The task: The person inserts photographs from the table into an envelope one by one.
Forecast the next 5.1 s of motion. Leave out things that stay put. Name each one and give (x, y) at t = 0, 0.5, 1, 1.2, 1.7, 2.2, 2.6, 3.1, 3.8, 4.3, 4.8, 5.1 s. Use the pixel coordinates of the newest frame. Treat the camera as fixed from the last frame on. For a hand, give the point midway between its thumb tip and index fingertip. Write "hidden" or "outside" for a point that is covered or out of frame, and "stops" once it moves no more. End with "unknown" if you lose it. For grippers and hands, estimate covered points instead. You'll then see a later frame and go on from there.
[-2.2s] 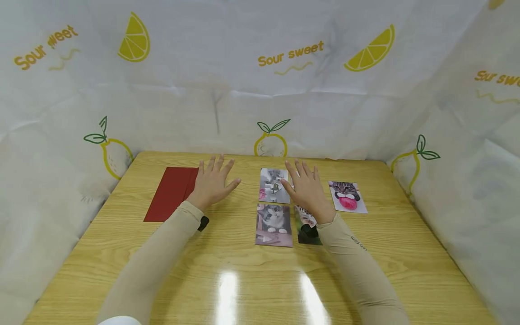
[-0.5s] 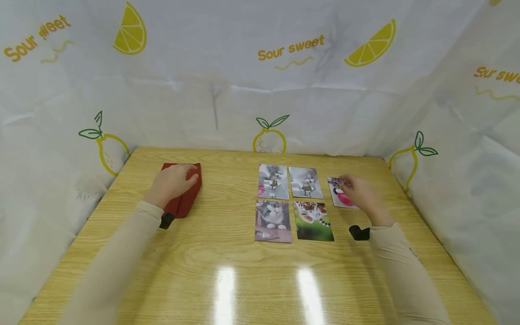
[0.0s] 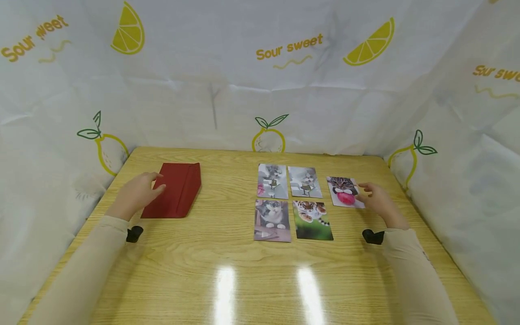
red envelope: (173, 190) (173, 190) (173, 190) (173, 190) (173, 190) (173, 190) (173, 190) (174, 190) (191, 191) (212, 193) (223, 193) (224, 193)
left hand: (169, 183) (165, 193) (171, 197) (171, 197) (172, 201) (172, 202) (172, 202) (173, 202) (189, 204) (210, 206) (222, 206) (224, 206)
right hand: (364, 191) (362, 196) (360, 199) stops

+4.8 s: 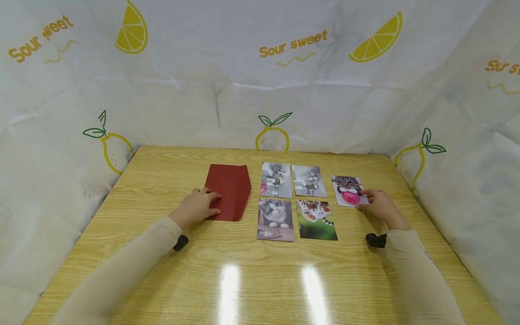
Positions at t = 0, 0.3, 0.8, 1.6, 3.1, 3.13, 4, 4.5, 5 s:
left hand: (225, 205) (227, 205) (227, 206) (222, 190) (221, 193) stops

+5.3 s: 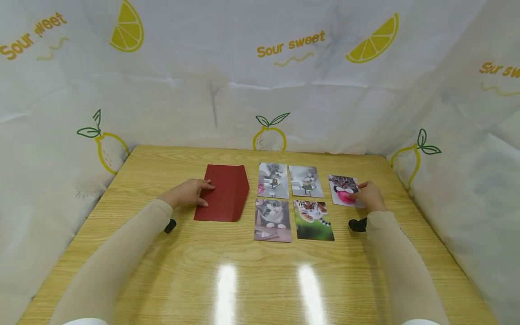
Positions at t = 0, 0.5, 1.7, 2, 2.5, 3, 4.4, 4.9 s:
photo of cat with pink ball: (346, 191) (348, 191) (302, 163) (272, 176) (253, 188) (251, 189) (246, 191) (244, 192)
right hand: (362, 193) (366, 191) (321, 167) (292, 176) (271, 186) (267, 188) (262, 190) (260, 191)

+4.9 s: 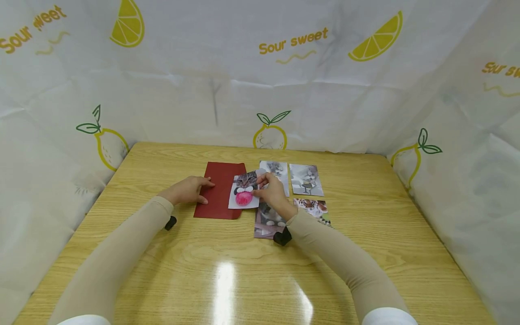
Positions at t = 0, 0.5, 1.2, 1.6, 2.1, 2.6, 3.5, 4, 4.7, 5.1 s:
photo of cat with pink ball: (245, 190) (243, 190) (243, 190) (241, 191) (238, 191) (237, 190) (236, 191) (236, 190) (232, 191) (231, 191)
right hand: (260, 189) (258, 188) (262, 186) (258, 184) (252, 184) (250, 185) (248, 185) (245, 186) (239, 188) (237, 189)

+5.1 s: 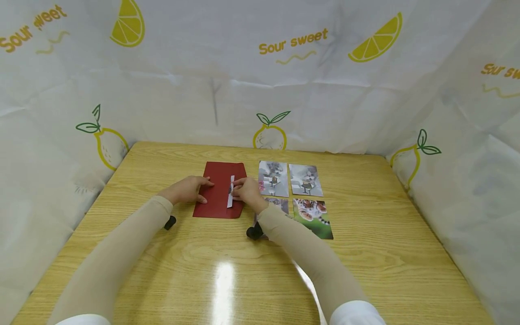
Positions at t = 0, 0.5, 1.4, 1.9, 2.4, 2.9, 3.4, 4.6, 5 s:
right hand: (237, 189) (235, 190) (235, 192) (236, 187) (272, 181) (325, 190) (334, 201) (330, 207) (330, 207)

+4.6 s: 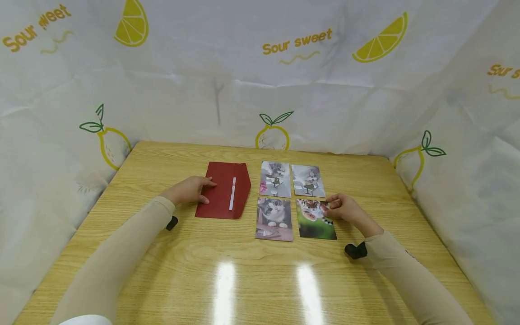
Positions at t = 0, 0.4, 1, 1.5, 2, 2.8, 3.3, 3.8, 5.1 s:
tiger photo: (316, 219) (316, 219) (316, 219) (320, 214) (318, 199) (285, 184) (262, 186) (253, 191) (248, 193)
right hand: (332, 208) (332, 208) (335, 209) (339, 199) (340, 184) (311, 172) (287, 174) (275, 178) (268, 180)

